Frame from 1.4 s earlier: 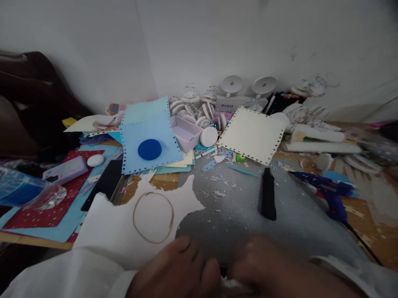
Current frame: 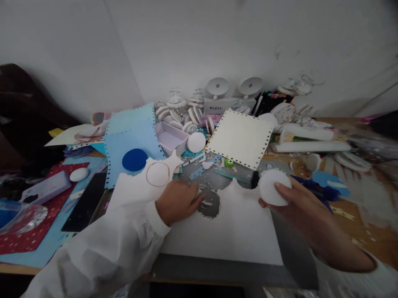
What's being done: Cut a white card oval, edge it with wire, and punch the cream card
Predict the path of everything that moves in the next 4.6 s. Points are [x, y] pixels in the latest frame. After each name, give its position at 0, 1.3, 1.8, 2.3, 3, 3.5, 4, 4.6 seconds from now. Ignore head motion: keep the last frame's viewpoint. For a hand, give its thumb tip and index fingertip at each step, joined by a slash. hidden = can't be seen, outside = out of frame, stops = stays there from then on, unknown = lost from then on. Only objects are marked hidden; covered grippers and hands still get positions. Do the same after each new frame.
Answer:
white card oval: [274, 187] [183, 218] [194, 233] [193, 222] [191, 209] [182, 200] [184, 199] [189, 197]
white card sheet with cutouts: [196, 225] [191, 248] stops
black utility knife: [256, 179] [256, 179] [291, 193] [224, 189] [216, 175] [226, 171] [219, 178] [206, 203]
left hand: [204, 197]/[193, 195] [181, 217]/[184, 208] [191, 230]/[194, 221] unknown
right hand: [275, 183]/[266, 183] [260, 193]/[253, 183] [286, 191]/[289, 178] [227, 207]/[219, 198] [221, 189]/[211, 183] [222, 182]/[225, 162] [219, 190]/[221, 166] [206, 208]/[210, 199]

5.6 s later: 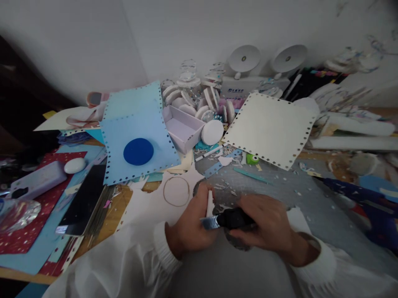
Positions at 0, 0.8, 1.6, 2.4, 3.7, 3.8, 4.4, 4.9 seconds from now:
white card oval: [210, 205] [210, 205] [210, 209] [208, 212] [219, 212] [214, 209] [216, 212] [227, 234]
black utility knife: [231, 219] [230, 220] [229, 219] [236, 198] [241, 227] [254, 206] [278, 183] [241, 213]
left hand: [222, 220]/[219, 202] [219, 222]/[217, 208] [222, 234]/[227, 214] [212, 232]/[222, 215] [219, 216]/[224, 195] [217, 214]/[223, 197] [235, 244]/[237, 210] [229, 253]/[242, 274]
right hand: [230, 230]/[240, 218] [229, 236]/[236, 216] [229, 235]/[236, 213] [235, 209]/[245, 202] [244, 208]/[240, 210] [255, 193]/[250, 193] [257, 181]/[263, 178] [229, 216]/[225, 209]

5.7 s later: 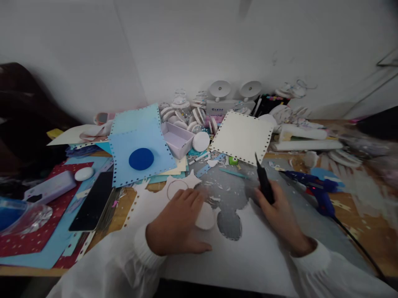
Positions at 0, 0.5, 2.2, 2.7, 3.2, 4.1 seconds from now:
white card oval: [205, 216] [205, 216] [292, 229] [281, 210] [265, 207] [265, 205]
white card sheet with cutouts: [208, 238] [208, 238] [195, 228] [114, 117] [112, 134] [140, 115]
black utility knife: [265, 183] [243, 177] [272, 181] stops
left hand: [209, 247]/[210, 192] [196, 258]/[191, 209] [116, 230]/[118, 214] [90, 145]/[92, 139] [93, 160]/[96, 145] [182, 112]/[194, 114]
right hand: [257, 189]/[258, 182] [244, 187]/[244, 176] [270, 226]/[264, 202] [271, 215]/[272, 199] [260, 212]/[257, 198] [261, 211]/[257, 197]

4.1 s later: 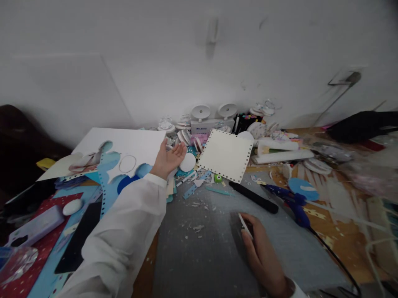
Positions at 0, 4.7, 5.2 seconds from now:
right hand: [244, 231]/[241, 216] [250, 236]/[246, 238] [239, 231]/[236, 237]

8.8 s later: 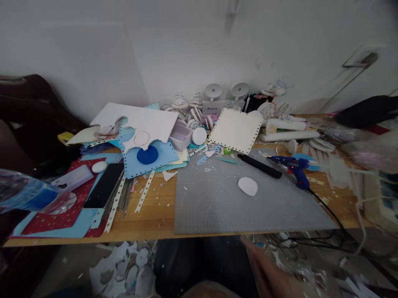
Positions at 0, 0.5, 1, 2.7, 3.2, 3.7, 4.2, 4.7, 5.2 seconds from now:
thin metal wire: hidden hidden [206, 203] [202, 182] [202, 179] [215, 186] [231, 199] [223, 203] [215, 206]
right hand: [254, 265]/[237, 241] [251, 270]/[233, 255] [236, 235]/[226, 220] [224, 212]/[219, 201] unknown

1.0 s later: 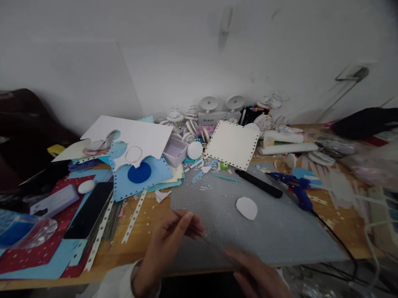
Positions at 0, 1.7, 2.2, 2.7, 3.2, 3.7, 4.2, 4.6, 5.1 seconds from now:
thin metal wire: [202, 237] [197, 214] [197, 208] [211, 218] [229, 237] [220, 240] [212, 244] [205, 246] [210, 241]
left hand: [191, 211]/[196, 222] [217, 234]/[210, 243] [196, 220]/[213, 239] [210, 231]/[215, 252] [224, 244]/[232, 275] [213, 245]/[222, 252] [182, 230]/[185, 246] [199, 255]/[194, 277] [208, 244]/[202, 265]
right hand: [237, 277]/[225, 257] [222, 254]/[216, 242] unknown

